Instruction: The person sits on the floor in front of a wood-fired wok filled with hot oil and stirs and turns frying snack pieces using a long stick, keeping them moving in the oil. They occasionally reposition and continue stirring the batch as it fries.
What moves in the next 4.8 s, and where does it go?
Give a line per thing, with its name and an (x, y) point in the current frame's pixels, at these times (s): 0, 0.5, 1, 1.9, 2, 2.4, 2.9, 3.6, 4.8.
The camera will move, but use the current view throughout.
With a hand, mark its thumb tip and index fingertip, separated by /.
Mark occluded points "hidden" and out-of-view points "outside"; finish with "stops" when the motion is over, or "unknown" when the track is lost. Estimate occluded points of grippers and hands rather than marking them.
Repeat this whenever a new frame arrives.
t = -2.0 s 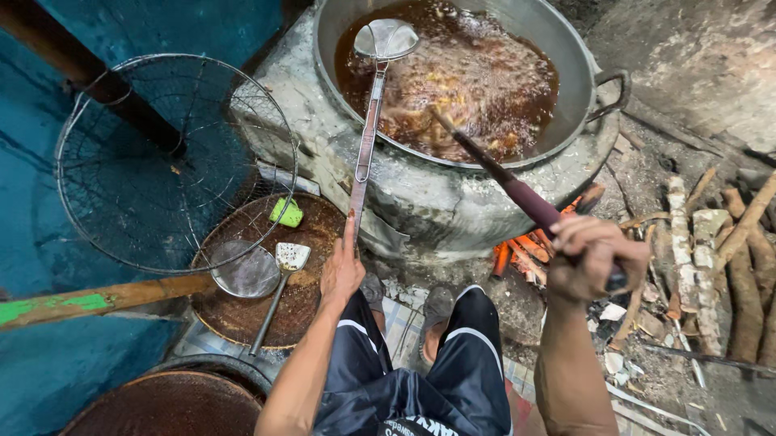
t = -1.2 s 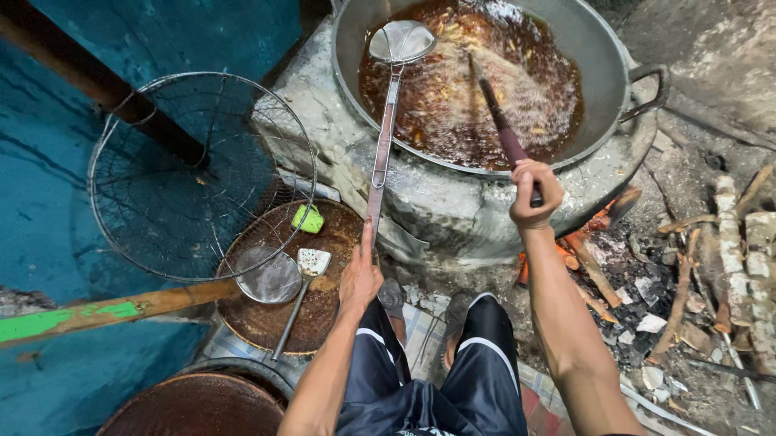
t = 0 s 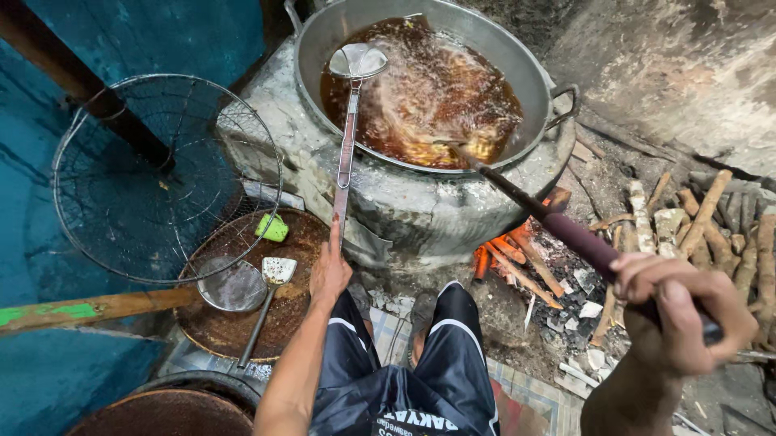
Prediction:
long stirring stick with maroon handle: (552, 220) (510, 193) (469, 153) (454, 150) (456, 166) (473, 217) (494, 234) (437, 150) (513, 170)
long-handled metal mesh skimmer: (349, 136) (348, 136) (348, 138) (347, 133) (345, 138) (338, 158) (345, 147) (350, 136) (353, 138)
left hand: (342, 259)/(333, 211) (341, 263)/(331, 216) (339, 266)/(331, 218) (341, 261)/(331, 211) (342, 262)/(331, 212) (338, 265)/(327, 220) (338, 261)/(321, 217) (337, 265)/(322, 222) (343, 260)/(327, 215)
right hand: (678, 292)/(664, 298) (609, 239)/(614, 241) (519, 183)/(520, 188) (468, 202)/(468, 203) (472, 221)/(471, 219) (529, 286)/(522, 287) (628, 333)/(610, 331) (469, 193)/(468, 197) (560, 190)/(553, 204)

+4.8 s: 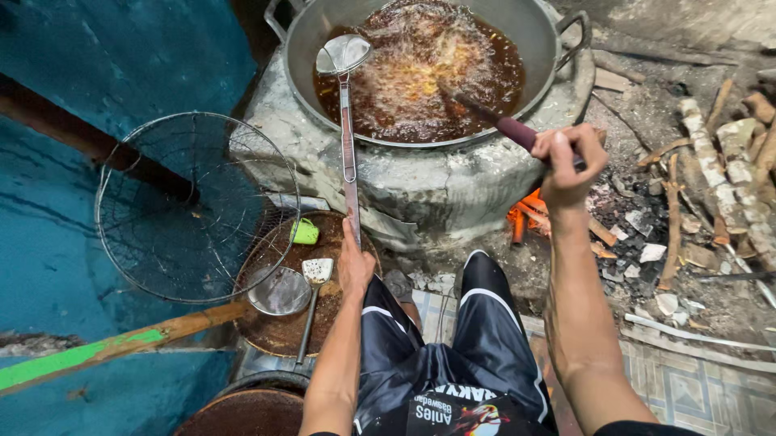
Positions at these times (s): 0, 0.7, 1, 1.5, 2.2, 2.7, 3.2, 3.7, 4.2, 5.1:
long stirring stick with maroon handle: (506, 125) (596, 159) (568, 146) (483, 125) (452, 99) (498, 122) (547, 163) (491, 163) (438, 120) (461, 101)
right hand: (561, 134)/(557, 150) outside/(764, 245) (773, 196)/(744, 206) (562, 144)/(569, 147) (488, 129)/(486, 135) (538, 155)/(531, 164) (655, 221)/(639, 230) (617, 204)/(620, 199) (482, 149)/(483, 153) (497, 132)/(492, 142)

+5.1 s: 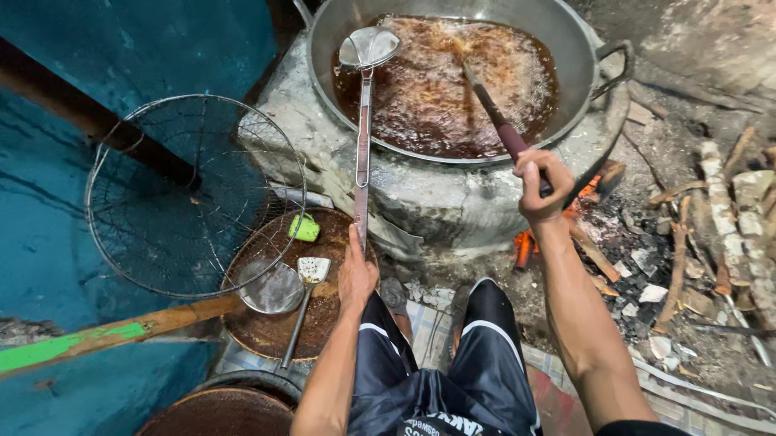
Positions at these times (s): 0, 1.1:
long stirring stick with maroon handle: (498, 122) (605, 219)
right hand: (533, 161)/(525, 171) outside

